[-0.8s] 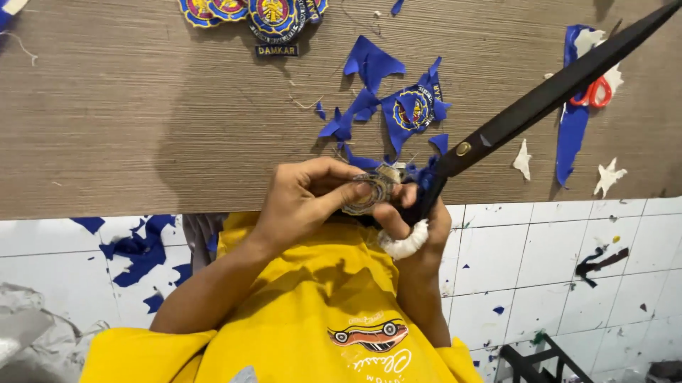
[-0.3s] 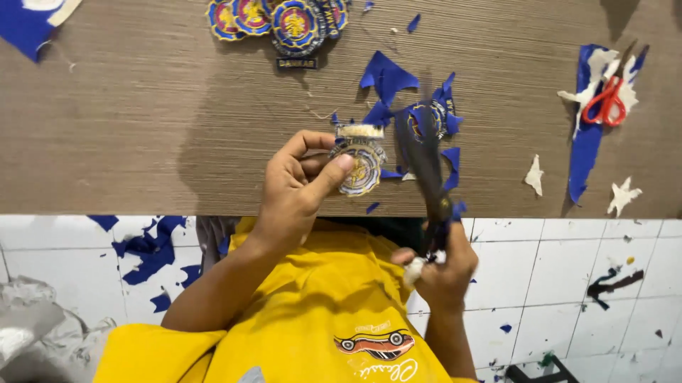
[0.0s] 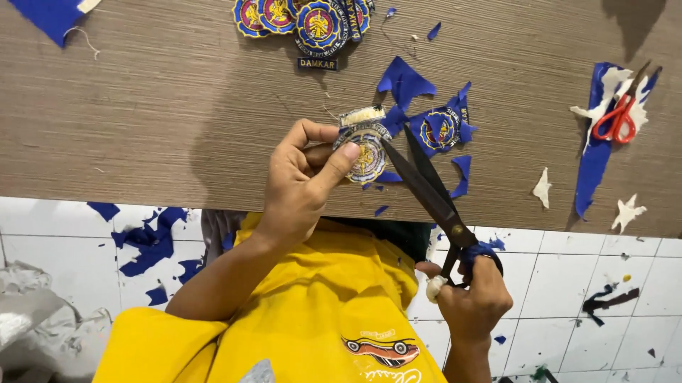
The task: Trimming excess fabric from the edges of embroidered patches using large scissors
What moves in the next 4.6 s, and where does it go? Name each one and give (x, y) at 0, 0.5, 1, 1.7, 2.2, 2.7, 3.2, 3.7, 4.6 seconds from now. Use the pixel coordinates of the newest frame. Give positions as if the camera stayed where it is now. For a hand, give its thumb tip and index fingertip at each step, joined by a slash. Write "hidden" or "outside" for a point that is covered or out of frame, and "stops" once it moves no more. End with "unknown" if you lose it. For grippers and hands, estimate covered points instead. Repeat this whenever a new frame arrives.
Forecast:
round embroidered patch: (362, 151) (364, 161) (363, 153) (359, 158) (357, 159) (361, 175) (399, 202) (391, 202) (389, 192)
large black scissors: (444, 211) (448, 212) (453, 219) (451, 234) (460, 232) (457, 228) (545, 153) (550, 151) (549, 135)
left hand: (353, 148)/(339, 142) (357, 161)/(338, 152) (350, 148)/(346, 114) (342, 140)/(348, 104) (344, 143)/(341, 95) (350, 155)/(350, 100) (392, 192)/(391, 148) (378, 190)/(378, 155) (381, 192)/(372, 139)
right hand: (416, 262)/(464, 277) (424, 253)/(476, 276) (434, 264)/(484, 281) (458, 261)/(508, 293) (453, 277)/(507, 295) (459, 256)/(506, 295) (463, 201)/(444, 214) (403, 198)/(433, 208) (419, 189)/(440, 203)

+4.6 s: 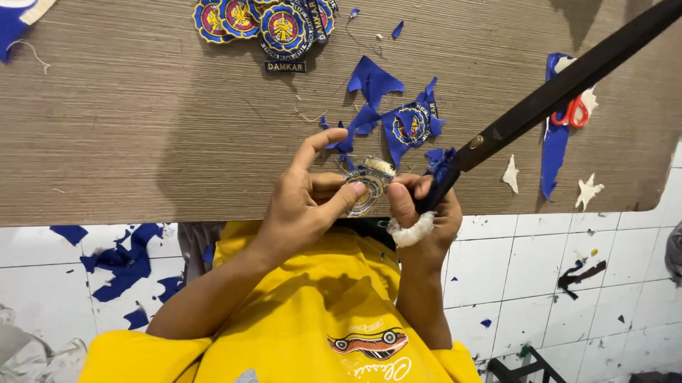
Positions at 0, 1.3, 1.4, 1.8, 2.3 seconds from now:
round embroidered patch: (367, 188) (341, 158) (340, 160) (336, 162) (373, 186)
large black scissors: (511, 122) (425, 216) (426, 215) (427, 216) (499, 149)
left hand: (358, 189)/(346, 137) (329, 153)/(331, 113) (330, 154)/(333, 113) (325, 152)/(326, 109) (365, 178)/(373, 163)
right hand: (395, 183)/(417, 195) (417, 267)/(457, 279) (416, 272)/(459, 279) (419, 262)/(468, 276) (406, 232)/(421, 222)

